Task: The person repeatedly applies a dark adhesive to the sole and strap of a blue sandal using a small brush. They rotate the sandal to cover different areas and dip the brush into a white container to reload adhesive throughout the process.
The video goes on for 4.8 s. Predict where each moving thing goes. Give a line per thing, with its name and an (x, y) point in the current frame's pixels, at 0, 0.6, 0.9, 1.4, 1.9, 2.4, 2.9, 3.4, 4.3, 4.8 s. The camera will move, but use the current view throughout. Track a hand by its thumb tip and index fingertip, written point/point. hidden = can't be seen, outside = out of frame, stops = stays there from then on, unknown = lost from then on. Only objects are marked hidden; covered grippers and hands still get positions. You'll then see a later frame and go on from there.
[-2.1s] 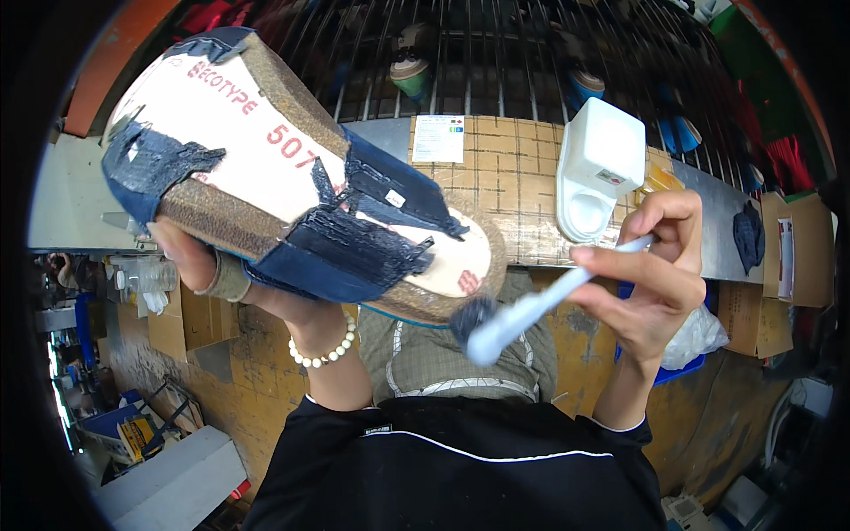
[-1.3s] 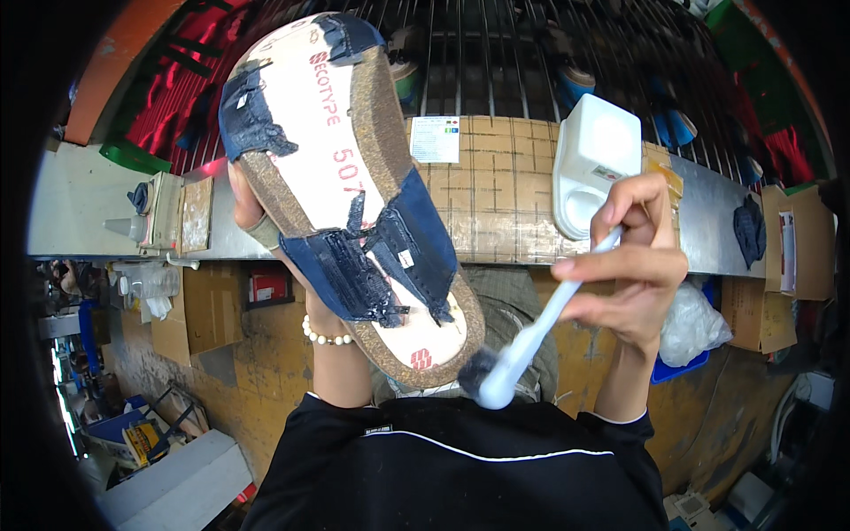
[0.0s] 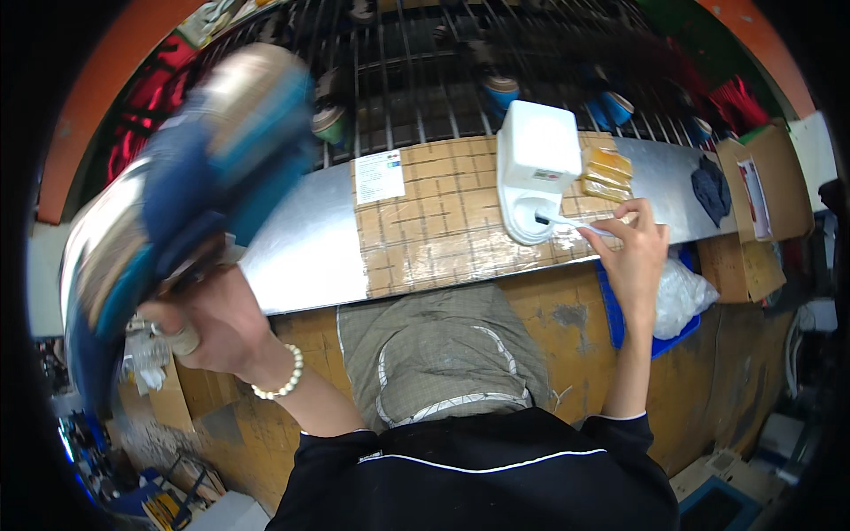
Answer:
navy-strap cork sandal on teal last: (186, 212) (193, 252) (316, 225) (351, 228) (387, 248) (392, 240) (321, 231) (309, 237) (330, 250) (335, 254)
small white glue brush with dark bristles: (574, 224) (565, 241) (602, 223) (494, 172) (561, 173) (555, 244) (494, 215) (457, 206) (516, 299) (515, 335)
left hand: (142, 328)/(137, 239) (227, 259)/(159, 200) (327, 214)/(204, 164) (344, 330)/(252, 151) (411, 371)/(282, 177) (380, 369)/(264, 157) (276, 295)/(202, 151) (269, 288)/(185, 163) (255, 223)/(181, 134) (346, 204)/(233, 192)
right hand: (587, 232)/(600, 221) (581, 246)/(590, 245) (611, 229)/(619, 202) (509, 226)/(574, 130) (584, 192)/(648, 82) (559, 259)/(594, 126) (535, 253)/(561, 177) (505, 247)/(537, 169) (505, 311)/(521, 219) (516, 315)/(535, 228)

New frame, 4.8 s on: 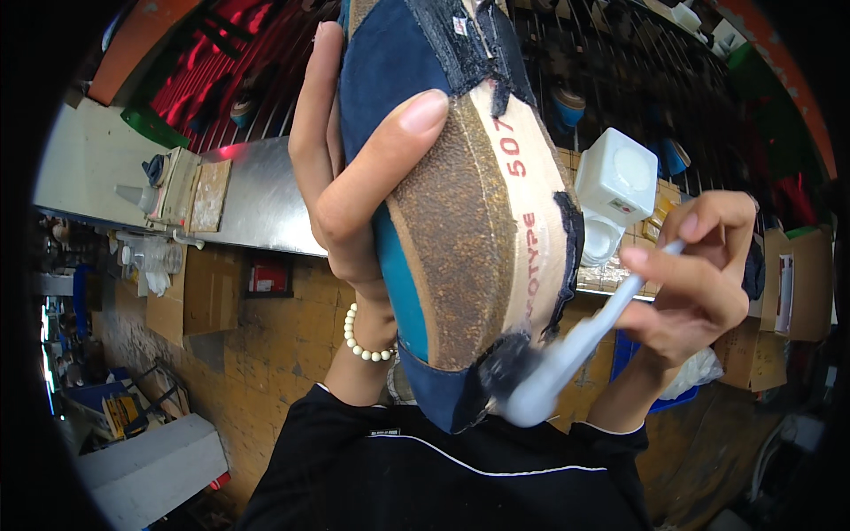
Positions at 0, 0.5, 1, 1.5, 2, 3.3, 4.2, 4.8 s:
navy-strap cork sandal on teal last: (458, 199) (437, 199) (443, 207) (470, 221) (466, 220) (415, 216) (432, 214) (466, 216)
small white glue brush with dark bristles: (591, 332) (563, 307) (575, 259) (575, 322) (570, 256) (527, 352) (558, 316) (549, 157)
left hand: (477, 156)/(375, 95) (479, 169)/(379, 92) (484, 160)/(392, 92) (522, 205)/(444, 109) (486, 164)/(417, 83) (435, 172)/(340, 103) (448, 186)/(412, 132) (492, 194)/(437, 140)
right hand: (597, 313)/(634, 239) (557, 325)/(598, 264) (588, 278)/(631, 222) (562, 332)/(604, 256) (569, 287)/(608, 230) (530, 351)/(570, 294) (559, 314)/(593, 269) (576, 186)/(598, 159)

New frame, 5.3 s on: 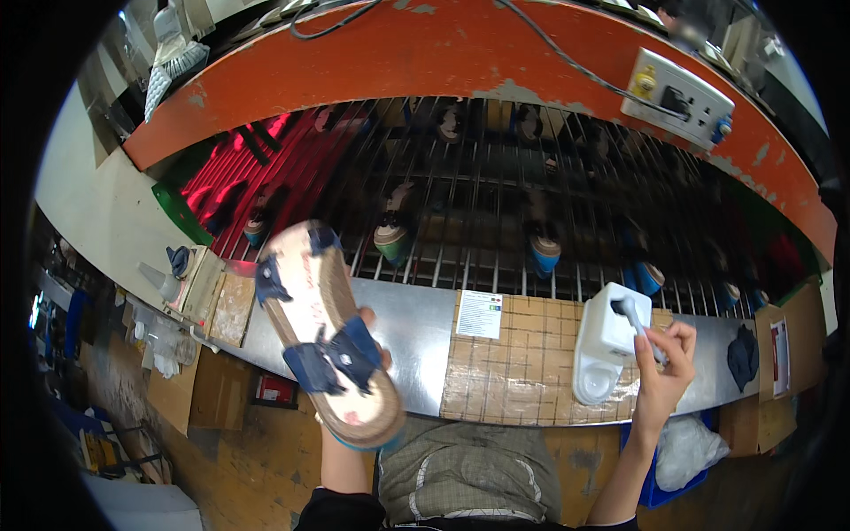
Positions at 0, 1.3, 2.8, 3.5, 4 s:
navy-strap cork sandal on teal last: (325, 332) hidden hidden (359, 266) (359, 266)
navy-strap cork sandal on green last: (393, 224) (375, 221) (402, 426) (505, 398) (522, 404)
small white glue brush with dark bristles: (641, 332) (644, 391) (617, 402) (572, 423) (589, 384)
left hand: (307, 356)/(350, 294) (319, 225)/(343, 208) (277, 365)/(343, 348) (452, 449)/(487, 364) (501, 511)/(524, 410)
right hand: (634, 340)/(645, 328) (655, 405)/(661, 395) (624, 410)/(633, 407) (573, 441)/(610, 394) (604, 408)/(641, 370)

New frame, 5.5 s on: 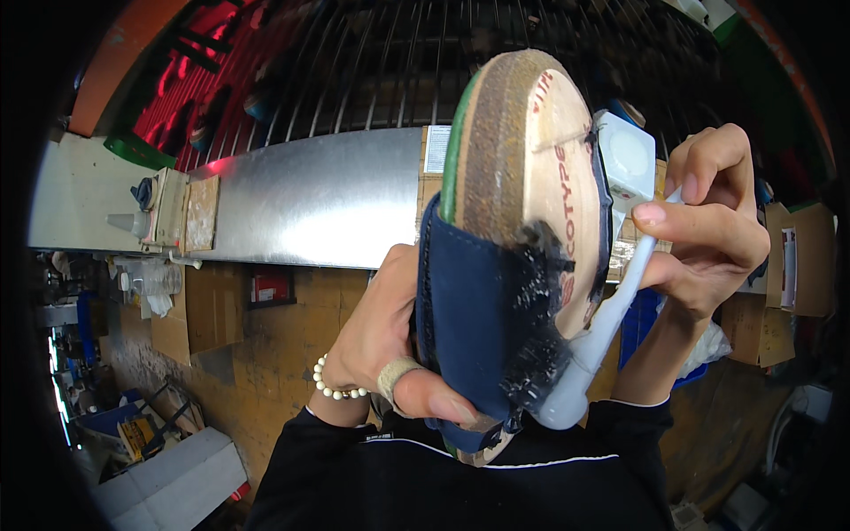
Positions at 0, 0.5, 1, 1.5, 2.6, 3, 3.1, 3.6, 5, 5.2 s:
navy-strap cork sandal on green last: (511, 259) (508, 260) (445, 252) (467, 259) (451, 257) (431, 250) (378, 235) (315, 214) (325, 209) (339, 214)
small white glue brush with dark bristles: (614, 308) (606, 330) (577, 277) (594, 264) (583, 336) (627, 308) (634, 214) (629, 250) (578, 345) (574, 352)
left hand: (440, 450)/(519, 287) (412, 376)/(486, 227) (293, 181)/(461, 134) (359, 219)/(539, 173) (289, 94)/(453, 105) (235, 194)/(373, 128) (222, 216)/(341, 143) (190, 206)/(264, 131) (183, 268)/(201, 177) (222, 253)/(244, 174)
right hand: (615, 312)/(639, 215) (607, 313)/(637, 228) (593, 298)/(624, 217) (599, 270)/(637, 185) (592, 341)/(608, 263) (619, 288)/(636, 233) (647, 245)/(661, 222) (640, 264)/(652, 259) (567, 346)/(602, 274) (564, 346)/(599, 274)

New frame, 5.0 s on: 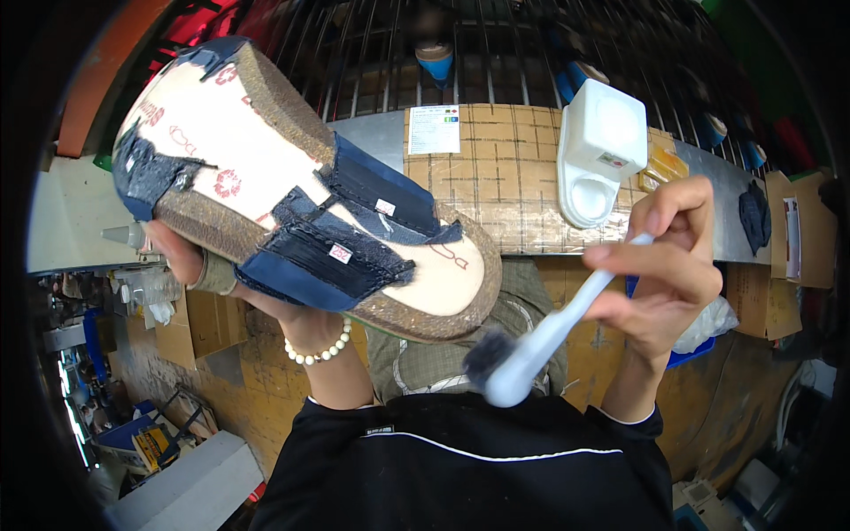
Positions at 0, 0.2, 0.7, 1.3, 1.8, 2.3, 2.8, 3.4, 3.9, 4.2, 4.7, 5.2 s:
navy-strap cork sandal on green last: (299, 199) (316, 203) (353, 207) (378, 221) (247, 111) (189, 200) (438, 177) (479, 194) (498, 225) (513, 233) (531, 224) (481, 205)
small white glue brush with dark bristles: (564, 321) (560, 329) (564, 331) (554, 315) (631, 211) (619, 232) (600, 212) (662, 150) (731, 140) (699, 212) (675, 271) (646, 217)
left hand: (165, 272)/(178, 182) (203, 253)/(220, 174) (239, 188)/(324, 101) (263, 171)/(362, 97) (125, 254)/(144, 146) (264, 208)/(129, 157) (445, 243)/(304, 129) (416, 304)/(292, 116) (438, 306)/(329, 137) (442, 299)/(340, 152) (519, 311)/(468, 168) (472, 206)/(344, 162)
right hand: (553, 324)/(587, 243) (550, 323)/(583, 244) (547, 320)/(566, 254) (542, 318)/(552, 251) (639, 227)/(654, 217) (636, 238)/(644, 238) (625, 248)/(686, 173) (680, 212)/(753, 138) (733, 196)/(785, 130) (711, 230)/(754, 137) (670, 283)/(714, 165) (643, 251)/(685, 179)

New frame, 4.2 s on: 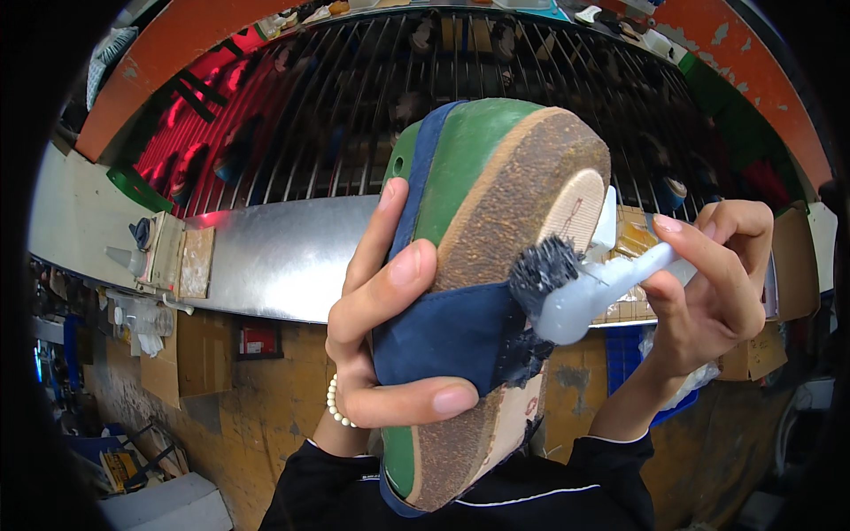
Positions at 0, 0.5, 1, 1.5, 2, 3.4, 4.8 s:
navy-strap cork sandal on green last: (481, 303) (490, 296) (459, 285) (459, 286) (467, 293) (311, 291) (416, 294)
small white glue brush with dark bristles: (614, 279) (603, 323) (584, 287) (577, 268) (590, 331) (591, 290) (537, 360)
left hand: (432, 347)/(370, 243) (484, 354)/(452, 264) (455, 285)/(387, 256) (445, 278)/(382, 255) (416, 274)/(359, 221) (375, 231)/(292, 186) (418, 228)/(347, 179)
right hand: (621, 290)/(664, 215) (599, 332)/(635, 242) (584, 313)/(616, 255) (597, 297)/(635, 242) (583, 349)/(612, 264) (606, 301)/(618, 297) (535, 372)/(562, 290)

